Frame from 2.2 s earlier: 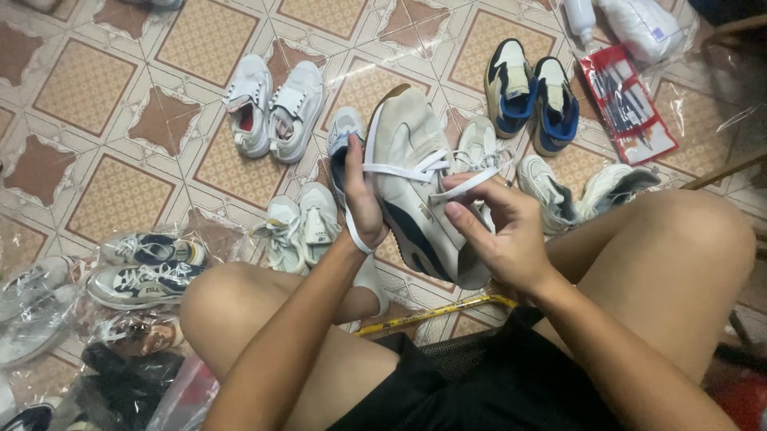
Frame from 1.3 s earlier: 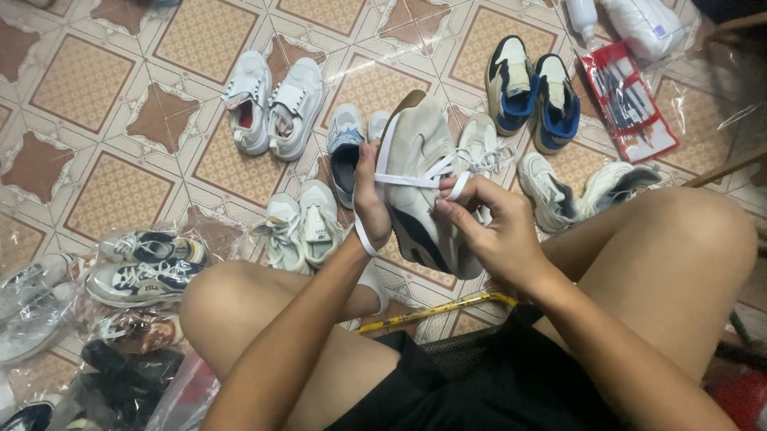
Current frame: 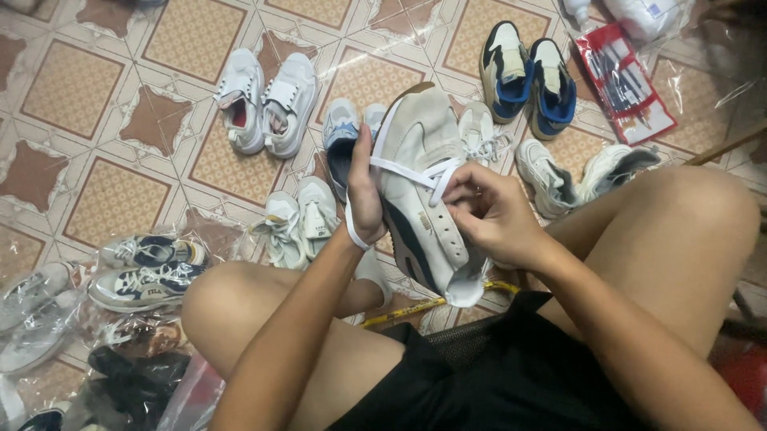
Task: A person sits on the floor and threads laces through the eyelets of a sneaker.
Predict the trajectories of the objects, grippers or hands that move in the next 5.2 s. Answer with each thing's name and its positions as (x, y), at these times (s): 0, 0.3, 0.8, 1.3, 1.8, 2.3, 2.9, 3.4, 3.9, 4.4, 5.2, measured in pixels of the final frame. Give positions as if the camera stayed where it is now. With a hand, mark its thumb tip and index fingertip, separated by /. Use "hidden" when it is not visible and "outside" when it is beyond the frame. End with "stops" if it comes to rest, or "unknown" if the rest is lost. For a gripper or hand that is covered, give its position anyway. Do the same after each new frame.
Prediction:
beige sneaker with dark stripe: (425, 192) (418, 203) (381, 170) (356, 165) (296, 149) (310, 142) (323, 140) (390, 145) (414, 150) (417, 142) (409, 111)
white shoelace: (431, 178) (430, 179) (418, 179) (400, 191) (341, 164) (360, 135) (326, 127) (404, 128) (432, 127) (432, 108) (424, 110)
left hand: (350, 122)/(392, 119) (360, 116)/(419, 127) (312, 84)/(372, 85) (270, 88)/(339, 77) (159, 99)/(244, 59) (183, 90)/(272, 53) (199, 83)/(292, 57) (324, 69)/(379, 75) (382, 57)/(410, 89) (342, 40)/(348, 44) (332, 72)/(377, 67)
right hand: (442, 210)/(446, 193) (449, 214)/(452, 218) (488, 220)/(501, 230) (502, 311)/(510, 307) (496, 265)/(497, 260) (485, 266)/(483, 260) (461, 269)/(458, 267) (424, 163)/(426, 150) (453, 156)/(452, 154) (463, 102)/(471, 105) (429, 137)/(437, 130)

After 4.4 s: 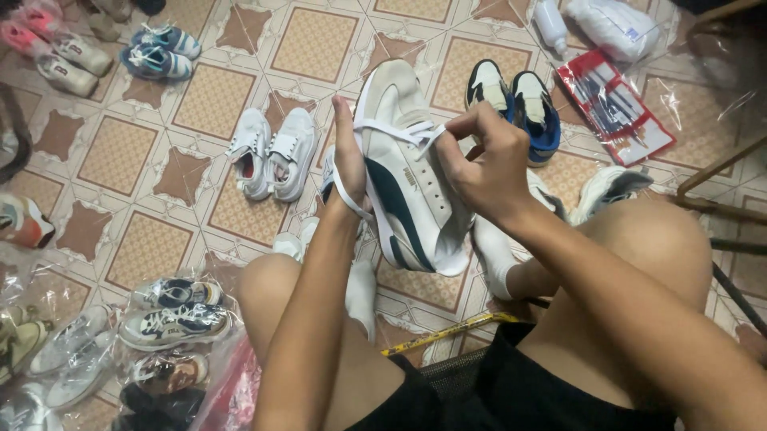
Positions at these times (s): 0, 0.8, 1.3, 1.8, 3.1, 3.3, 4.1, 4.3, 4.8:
beige sneaker with dark stripe: (410, 168) (395, 142) (395, 129) (388, 133) (389, 137) (393, 139) (404, 138) stops
white shoelace: (417, 138) (410, 140) (419, 156) (406, 128) (410, 145) (414, 149) (426, 144) (427, 142) (430, 138)
left hand: (333, 90)/(346, 90) (324, 116)/(367, 107) (374, 154)/(354, 127) (331, 126)/(352, 118) (309, 123)/(354, 90) (315, 125)/(353, 97) (324, 111)/(348, 92) (326, 110)/(351, 94) (322, 120)/(360, 100)
right hand: (444, 130)/(451, 132) (416, 163)/(424, 157) (419, 148)/(416, 154) (443, 128)/(439, 125) (429, 175)/(413, 168) (428, 174)/(424, 186) (477, 155)/(477, 162) (481, 150)/(485, 154) (498, 147)/(506, 157)

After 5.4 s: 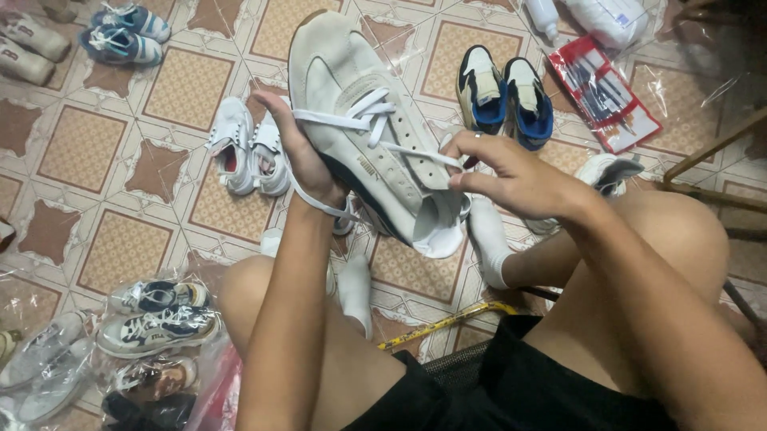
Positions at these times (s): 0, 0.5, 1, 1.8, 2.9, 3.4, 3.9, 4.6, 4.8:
beige sneaker with dark stripe: (367, 132) (384, 126) (378, 116) (417, 191) (318, 133) (301, 137) (335, 153) (369, 159) (379, 174)
white shoelace: (374, 126) (389, 130) (383, 127) (388, 155) (452, 66) (458, 71) (474, 82) (301, 282) (426, 227)
left hand: (258, 87)/(312, 55) (329, 108)/(366, 76) (334, 115)/(339, 99) (428, 149)/(363, 94) (218, 128)/(260, 82) (171, 144)/(237, 83) (219, 134)/(301, 107) (251, 149)/(286, 121) (257, 140)/(329, 108)
right hand: (452, 180)/(456, 180) (404, 171)/(390, 139) (399, 172)/(385, 123) (391, 135)/(360, 111) outside outside outside (475, 301)/(395, 289) (419, 162)/(408, 137)

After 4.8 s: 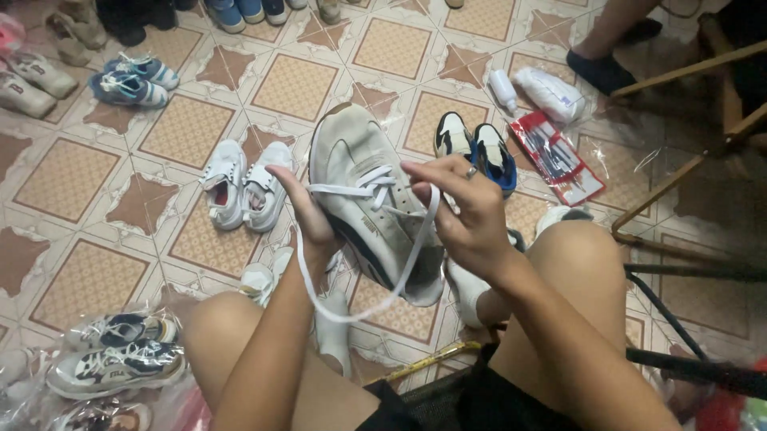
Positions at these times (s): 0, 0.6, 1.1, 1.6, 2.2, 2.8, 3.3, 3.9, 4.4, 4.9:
beige sneaker with dark stripe: (369, 201) (376, 178) (383, 178) (392, 177) (393, 178) (394, 175) (390, 181) (388, 178) stops
white shoelace: (413, 245) (422, 228) (424, 229) (424, 215) (413, 206) (428, 202) (418, 197) (419, 192) (422, 189) (422, 183)
left hand: (263, 159)/(328, 139) (278, 164)/(334, 123) (278, 154)/(352, 123) (294, 151)/(354, 124) (307, 155)/(358, 132) (301, 142)/(347, 123) (307, 145)/(352, 125) (298, 147)/(343, 133) (300, 146)/(344, 132) (297, 140)/(348, 124)
right hand: (411, 187)/(403, 166) (414, 172)/(428, 167) (417, 171)/(428, 169) (427, 168)/(424, 166) (422, 177)/(426, 163) (437, 168)/(433, 150) (428, 169)/(423, 162) (430, 158)/(425, 160) (435, 154)/(422, 159) (436, 149)/(431, 158)

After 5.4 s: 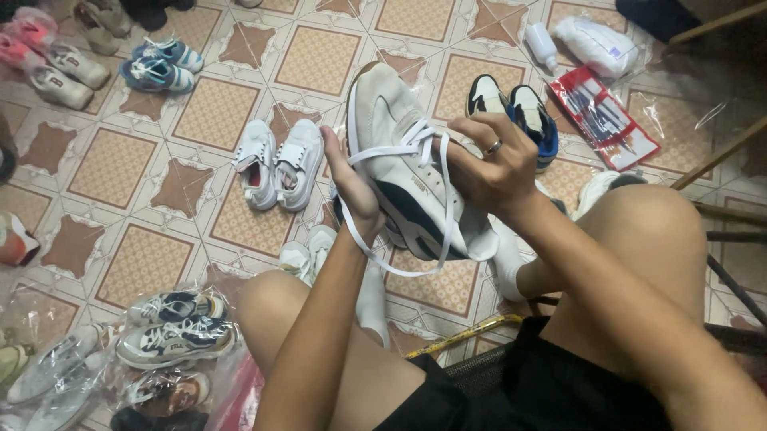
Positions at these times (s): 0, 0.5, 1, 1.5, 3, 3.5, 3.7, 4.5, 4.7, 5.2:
beige sneaker with dark stripe: (407, 165) (418, 167) (416, 168) (383, 148) (393, 177) (407, 180) (400, 172) (425, 176) (420, 176) (393, 153)
white shoelace: (439, 158) (451, 165) (447, 165) (414, 159) (422, 194) (433, 183) (433, 182) (451, 190) (448, 193) (420, 198)
left hand: (321, 115)/(364, 101) (382, 128)/(415, 126) (375, 127)/(407, 122) (332, 111)/(366, 99) (354, 169)/(366, 159) (372, 175)/(385, 154) (363, 164)/(384, 146) (438, 209)/(411, 129) (429, 198)/(395, 124) (383, 179)/(369, 150)
right hand: (443, 141)/(442, 145) (454, 141)/(462, 160) (460, 154)/(464, 169) (444, 231)/(447, 249) (451, 196)/(438, 187) (468, 165)/(474, 165) (452, 172)/(460, 184) (450, 187)/(452, 189) (449, 203)/(452, 211) (427, 301)/(431, 303)

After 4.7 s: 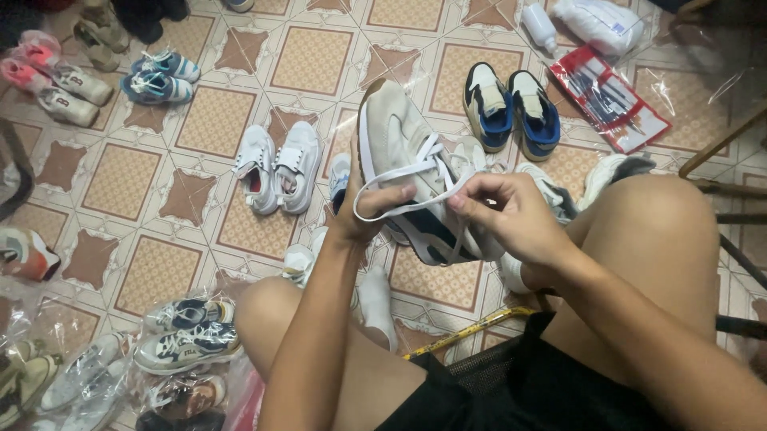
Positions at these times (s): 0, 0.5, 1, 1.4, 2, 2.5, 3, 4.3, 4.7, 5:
beige sneaker with dark stripe: (413, 174) (389, 150) (365, 146) (382, 157) (416, 195) (414, 194) (398, 166) (369, 155) (355, 158) (361, 161)
white shoelace: (443, 189) (413, 197) (395, 228) (409, 190) (440, 196) (443, 194) (428, 182) (410, 192) (403, 179) (404, 178)
left hand: (422, 196)/(385, 122) (380, 176)/(366, 148) (352, 151)/(346, 117) (379, 183)/(368, 143) (402, 206)/(396, 153) (406, 217)/(407, 159) (419, 202)/(370, 115) (385, 190)/(344, 112) (349, 197)/(350, 172) (353, 202)/(357, 159)
right hand: (445, 200)/(448, 207) (423, 302)/(428, 304) (430, 409)/(437, 407) (443, 254)/(436, 248) (453, 209)/(448, 212) (470, 180)/(468, 180) (423, 204)/(430, 197) (418, 242)/(420, 245) (430, 230)/(421, 222) (432, 222)/(420, 189)

